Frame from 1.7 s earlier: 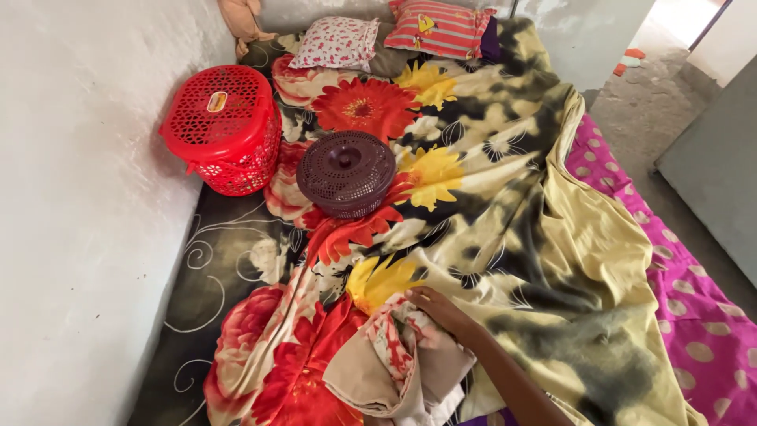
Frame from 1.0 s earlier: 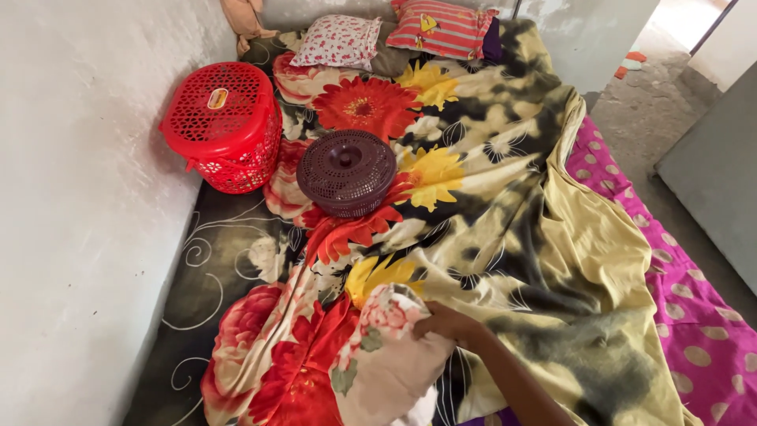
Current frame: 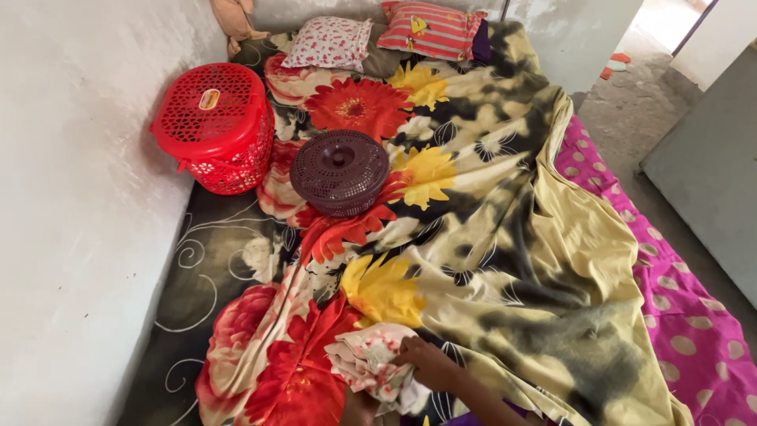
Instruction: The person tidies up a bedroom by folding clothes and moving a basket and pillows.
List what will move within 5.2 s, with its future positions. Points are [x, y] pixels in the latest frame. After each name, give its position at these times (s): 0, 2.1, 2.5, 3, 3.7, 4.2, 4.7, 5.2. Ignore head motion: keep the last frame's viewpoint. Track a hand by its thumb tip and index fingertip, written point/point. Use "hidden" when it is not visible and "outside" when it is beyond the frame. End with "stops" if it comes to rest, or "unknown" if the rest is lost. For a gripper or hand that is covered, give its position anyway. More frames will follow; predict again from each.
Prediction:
folded beige floral cloths: [376, 364] outside outside outside outside outside outside outside
left hand: [360, 384]/[380, 377] outside outside outside outside outside outside outside
right hand: [419, 370]/[390, 365] [675, 422]/[662, 405] outside outside outside outside outside outside

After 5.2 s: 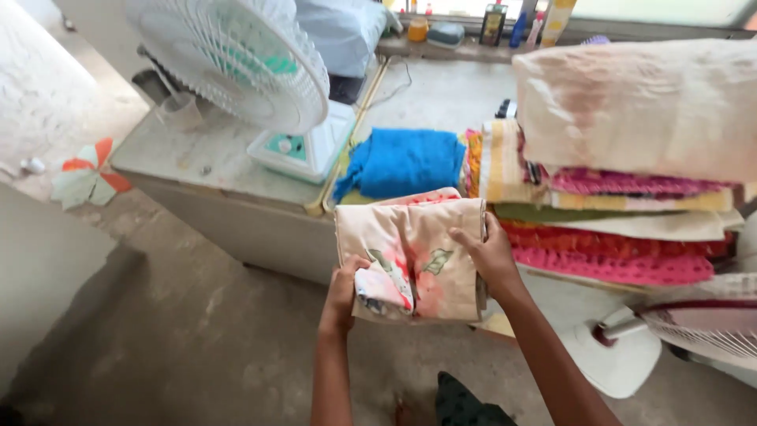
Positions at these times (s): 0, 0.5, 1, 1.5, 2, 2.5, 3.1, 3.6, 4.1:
folded beige floral cloths: [412, 257] [384, 134] [380, 131] [387, 137] [386, 123] [412, 141] hidden hidden hidden
left hand: [361, 260]/[374, 267] [348, 144]/[350, 146] [369, 141]/[367, 114] [393, 146]/[385, 125] [417, 165]/[419, 141] [507, 226]/[502, 224] outside outside outside
right hand: [452, 231]/[462, 216] [427, 122]/[445, 112] [413, 133]/[432, 113] [399, 137]/[429, 121] [416, 150]/[451, 141] [513, 215]/[530, 212] outside outside outside

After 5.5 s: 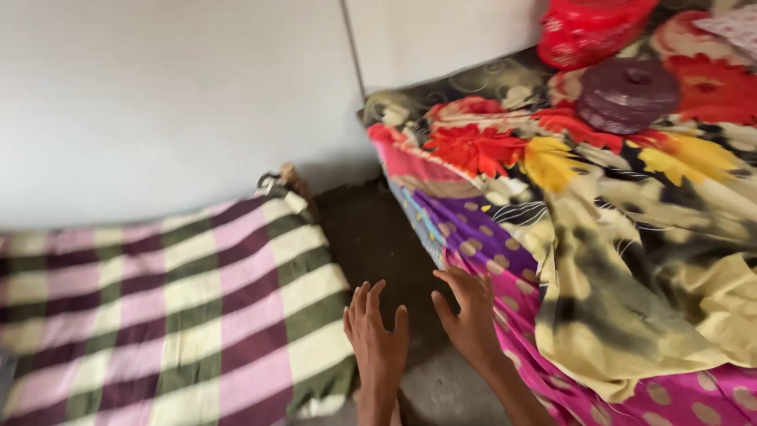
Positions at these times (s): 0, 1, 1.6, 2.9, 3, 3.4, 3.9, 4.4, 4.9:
round purple lidded basket: [628, 95] [628, 95] [628, 95] [628, 95] [628, 95] [628, 95] [614, 97] [610, 103] [606, 104]
left hand: [400, 307]/[378, 281] [472, 154]/[466, 138] [488, 114]/[490, 101] [572, 76]/[568, 75] [574, 81]/[569, 79] [574, 92]/[542, 97] [566, 87]/[563, 106] [583, 93]/[571, 103] [577, 92]/[569, 99]
right hand: [435, 293]/[439, 271] [499, 166]/[513, 150] [516, 120]/[537, 107] [590, 96]/[614, 87] [596, 97]/[619, 89] [619, 112]/[637, 114] [646, 114]/[640, 134] [644, 120]/[662, 142] [637, 121]/[639, 138]

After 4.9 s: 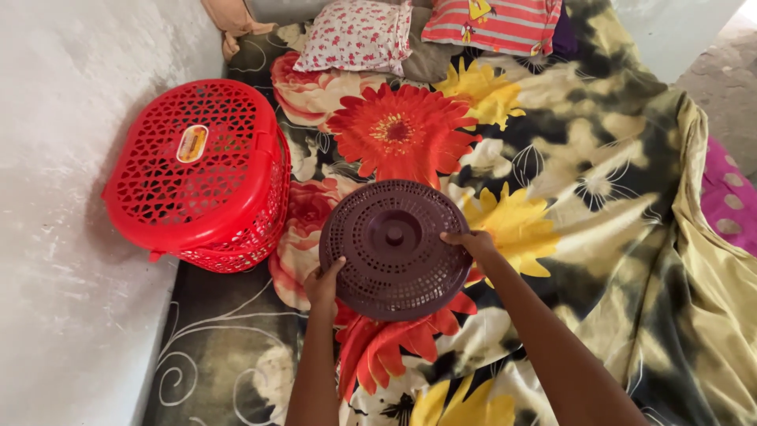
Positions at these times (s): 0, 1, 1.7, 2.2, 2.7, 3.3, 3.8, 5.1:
round purple lidded basket: [395, 248] outside outside outside outside hidden hidden hidden
left hand: [341, 258]/[334, 264] outside outside outside outside outside unknown
right hand: [445, 236]/[454, 239] outside outside outside outside unknown

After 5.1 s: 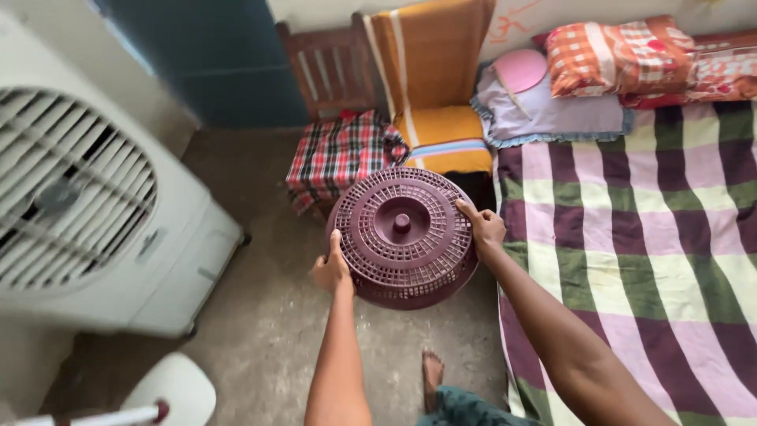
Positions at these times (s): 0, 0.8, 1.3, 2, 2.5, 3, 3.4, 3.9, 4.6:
round purple lidded basket: [402, 237] [419, 62] [429, 22] [434, 52] [435, 39] [453, 26] [453, 26] hidden hidden
left hand: [333, 231]/[334, 261] [374, 88]/[374, 112] [389, 62]/[386, 85] [400, 100]/[393, 113] [410, 86]/[394, 85] [380, 95]/[361, 91] [340, 137]/[318, 139] [296, 237]/[276, 255] [388, 411]/outside
right hand: [460, 203]/[470, 222] [469, 80]/[477, 100] [471, 45]/[478, 62] [468, 70]/[475, 83] [458, 73]/[470, 65] [435, 59]/[440, 52] [386, 84]/[384, 76] [298, 148]/[288, 144] [272, 372]/[249, 387]

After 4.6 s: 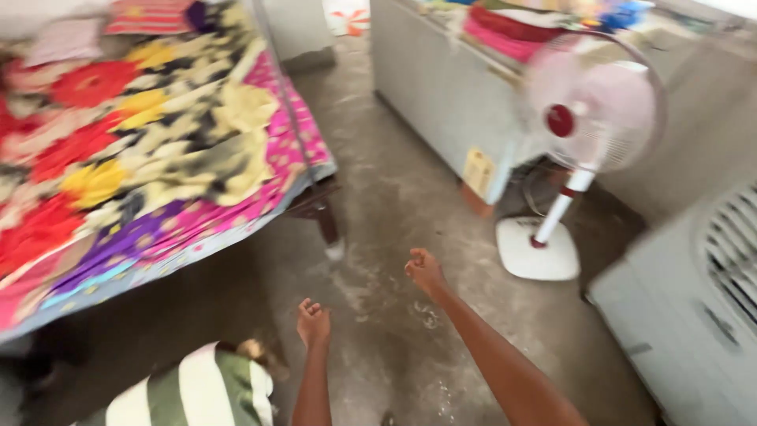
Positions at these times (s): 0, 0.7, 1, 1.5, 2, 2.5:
left hand: [327, 310]/[309, 298] [197, 280]/[180, 278] [148, 268]/[127, 271] [53, 252]/[32, 261] outside outside
right hand: [407, 264]/[412, 250] [258, 210]/[261, 197] [202, 201]/[205, 191] [107, 179]/[110, 171] [43, 157]/[46, 151] [26, 149]/[31, 145]

